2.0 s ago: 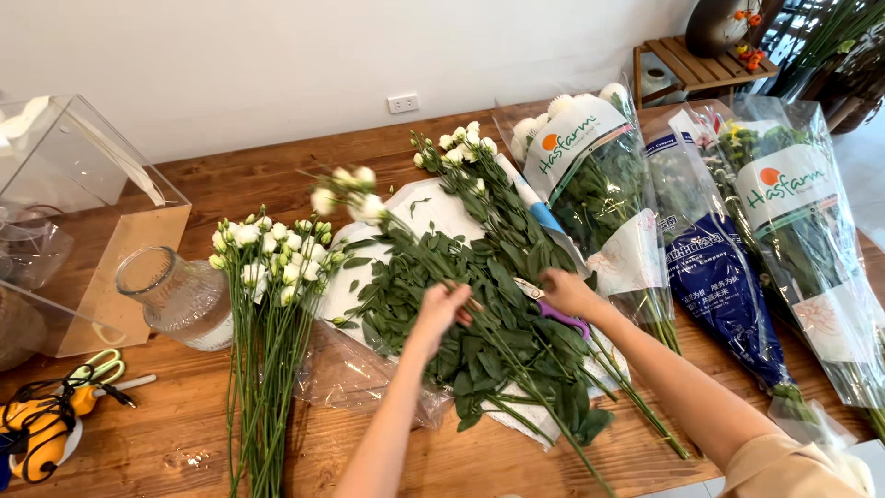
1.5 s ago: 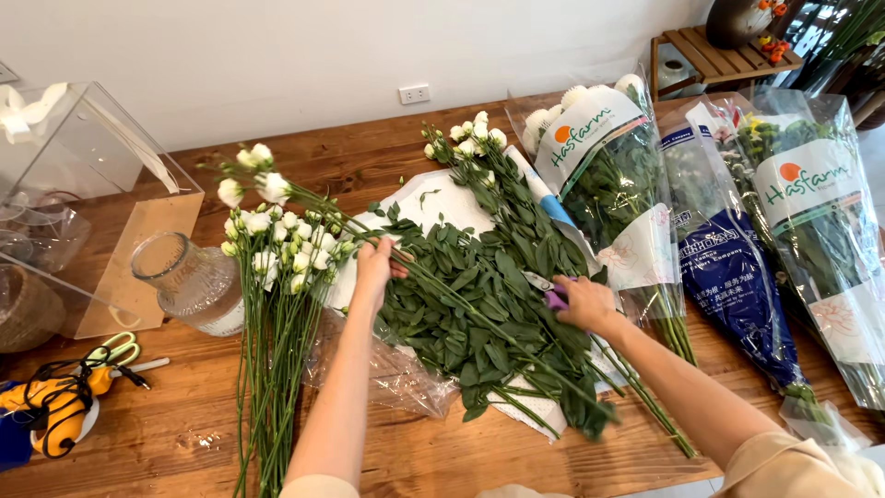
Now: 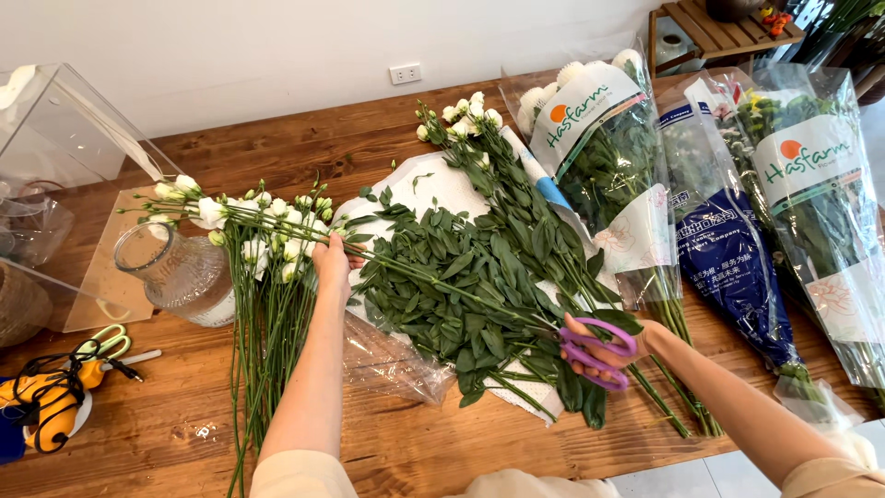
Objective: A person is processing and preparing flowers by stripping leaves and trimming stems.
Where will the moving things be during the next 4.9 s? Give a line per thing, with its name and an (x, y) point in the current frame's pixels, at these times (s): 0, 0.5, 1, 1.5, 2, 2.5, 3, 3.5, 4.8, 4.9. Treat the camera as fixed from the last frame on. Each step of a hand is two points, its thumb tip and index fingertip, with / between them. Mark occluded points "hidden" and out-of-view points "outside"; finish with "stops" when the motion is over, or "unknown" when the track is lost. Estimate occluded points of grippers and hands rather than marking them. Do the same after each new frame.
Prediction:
purple-handled scissors: (588, 344) (586, 330) (546, 243) (454, 293) (452, 330) (514, 341) (507, 346) (512, 337) stops
white lisianthus stem with few leaves: (380, 260) (380, 257) (325, 231) (260, 335) hidden hidden hidden hidden hidden hidden
white lisianthus stem with two blooms and buds: hidden hidden hidden hidden hidden hidden hidden (556, 264) (447, 242) (444, 243)
left hand: (332, 234)/(342, 240) (331, 231)/(338, 239) (320, 212)/(333, 225) (248, 322)/(250, 337) (349, 316)/(344, 302) (469, 325)/(455, 302) (455, 312)/(445, 300) (450, 313)/(444, 309) (403, 198)/(414, 206) (399, 199)/(406, 208)
right hand: (579, 310)/(572, 316) (585, 307)/(577, 332) (535, 268)/(545, 224) (457, 272)/(451, 275) (450, 313)/(454, 301) (504, 345)/(508, 317) (497, 351)/(501, 326) (556, 293)/(559, 283) (486, 284)/(483, 269) (485, 271)/(478, 266)

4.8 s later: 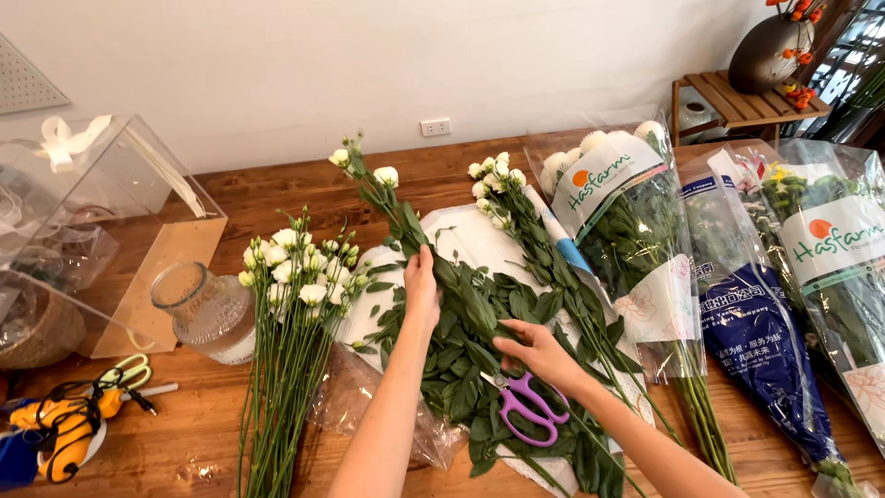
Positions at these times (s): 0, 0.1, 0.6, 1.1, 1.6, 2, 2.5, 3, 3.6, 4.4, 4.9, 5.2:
white lisianthus stem with two blooms and buds: (463, 297) (460, 298) (446, 294) (456, 292) (446, 286) (445, 289) (457, 293) (467, 295) (467, 295) (462, 306) (471, 302) (485, 297)
left hand: (424, 252)/(434, 259) (420, 252)/(426, 260) (401, 248)/(395, 255) (402, 251)/(406, 258) (386, 240)/(390, 250) (389, 254)/(391, 263) (418, 241)/(409, 248) (442, 247)/(447, 257) (430, 255)/(434, 267) (419, 256)/(422, 268) (426, 257)/(429, 266) (445, 247)/(450, 255)
right hand: (498, 344)/(496, 328) (499, 331)/(492, 324) (522, 311)/(513, 303) (483, 352)/(491, 305) (508, 346)/(484, 313) (524, 338)/(510, 333) (517, 317)/(531, 281) (491, 298)/(477, 286) (517, 316)/(492, 299) (499, 323)/(494, 322) (505, 327)/(486, 324) (504, 289)/(486, 318)

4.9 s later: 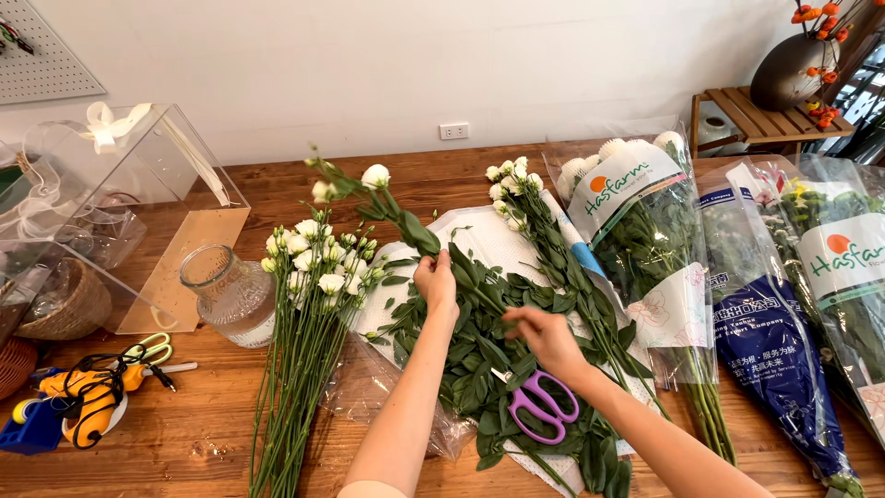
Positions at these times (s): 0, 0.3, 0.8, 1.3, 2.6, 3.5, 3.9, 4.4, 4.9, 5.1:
white lisianthus stem with two blooms and buds: (487, 300) (502, 296) (506, 292) (495, 299) (512, 303) (512, 307) (514, 306) (525, 309) stops
left hand: (444, 255)/(446, 264) (465, 245)/(469, 252) (482, 256)/(483, 266) (466, 263)/(466, 274) (510, 263)/(495, 274) (479, 249)/(443, 257) (490, 260)/(496, 279) (472, 260)/(501, 273) (494, 273)/(506, 271) (509, 303)/(515, 294)
right hand: (521, 326)/(502, 322) (522, 288)/(502, 317) (539, 312)/(540, 325) (550, 324)/(572, 324) (526, 309)/(513, 327) (538, 331)/(526, 337) (524, 314)/(514, 325) (531, 310)/(525, 320) stops

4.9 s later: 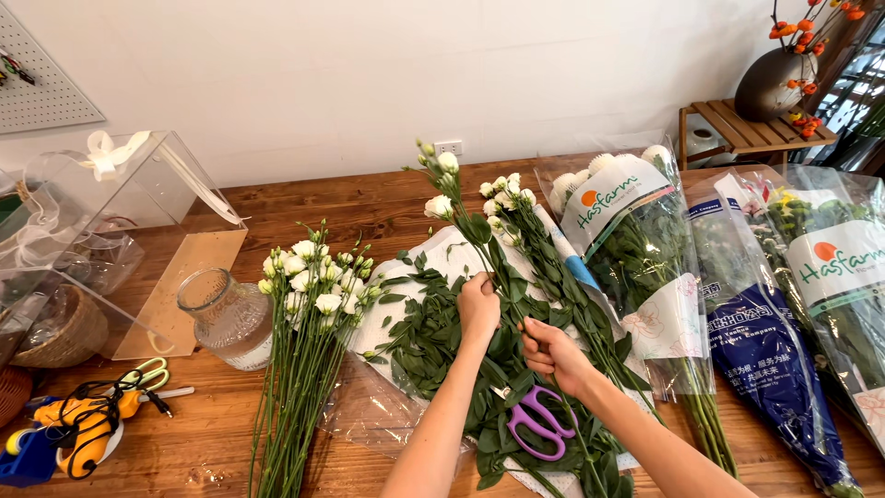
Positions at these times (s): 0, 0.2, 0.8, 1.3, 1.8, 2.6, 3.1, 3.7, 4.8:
white lisianthus stem with two blooms and buds: (520, 317) (519, 316) (530, 300) (526, 304) (529, 311) (529, 305) (521, 313) (527, 313) (519, 317)
left hand: (486, 286)/(497, 284) (501, 315)/(507, 307) (492, 274)/(490, 289) (508, 300)/(516, 304) (512, 269)/(487, 248) (518, 281)/(506, 299) (478, 240)/(456, 241) (510, 279)/(492, 297) (506, 285)/(477, 256)
right hand: (524, 319)/(518, 327) (520, 320)/(513, 327) (526, 306)/(524, 305) (524, 308)/(518, 312) (539, 313)/(523, 331) (524, 307)/(522, 314) (513, 326)/(517, 321) (514, 311)/(513, 309) (509, 307)/(501, 303)

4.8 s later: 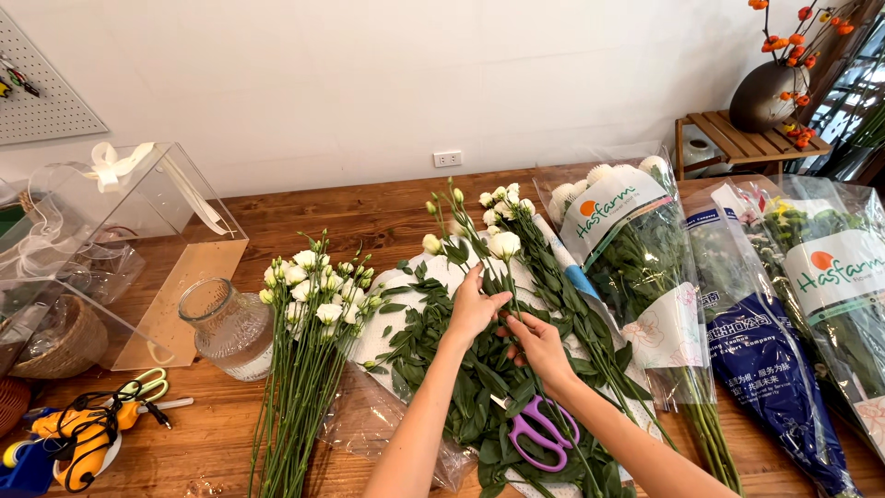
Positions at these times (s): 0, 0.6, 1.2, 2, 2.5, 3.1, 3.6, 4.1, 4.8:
left hand: (507, 296)/(477, 267) (524, 314)/(504, 323) (524, 299)/(496, 269) (517, 317)/(513, 323) (520, 305)/(505, 289) (516, 306)/(510, 319) (482, 281)/(460, 277) (497, 280)/(499, 281) (479, 288)/(472, 283)
right hand: (509, 318)/(501, 314) (516, 328)/(503, 326) (516, 319)/(506, 318) (524, 319)/(505, 330) (533, 301)/(509, 314) (522, 319)/(510, 320) (519, 336)/(511, 322) (521, 313)/(500, 322) (516, 316)/(512, 322)

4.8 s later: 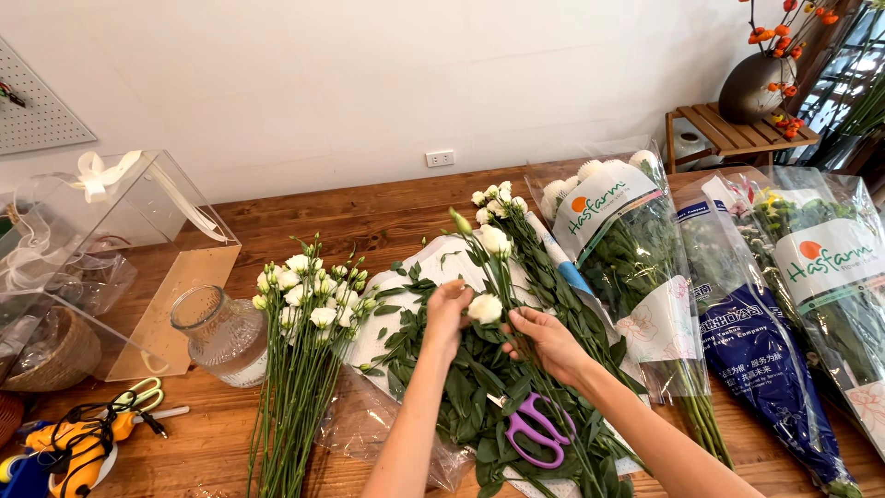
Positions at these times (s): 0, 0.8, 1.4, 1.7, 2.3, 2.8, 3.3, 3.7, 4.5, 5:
white lisianthus stem with two blooms and buds: (523, 331) (515, 332) (525, 324) (535, 328) (524, 325) (526, 330) (527, 334) (555, 334) (488, 341) (510, 341)
left hand: (473, 287)/(465, 282) (497, 287)/(482, 273) (512, 308)/(512, 306) (521, 315)/(530, 326) (500, 319)/(499, 313) (449, 304)/(457, 289) (503, 295)/(499, 298) (522, 344)/(519, 342) (465, 291)/(466, 296) (508, 315)/(515, 328)
right hand: (509, 313)/(506, 319) (502, 314)/(491, 322) (518, 313)/(510, 320) (527, 314)/(520, 321) (508, 320)/(507, 319) (510, 318)/(502, 320) (515, 320)/(508, 324) (542, 309)/(537, 309) (500, 337)/(495, 329) (512, 310)/(512, 300)

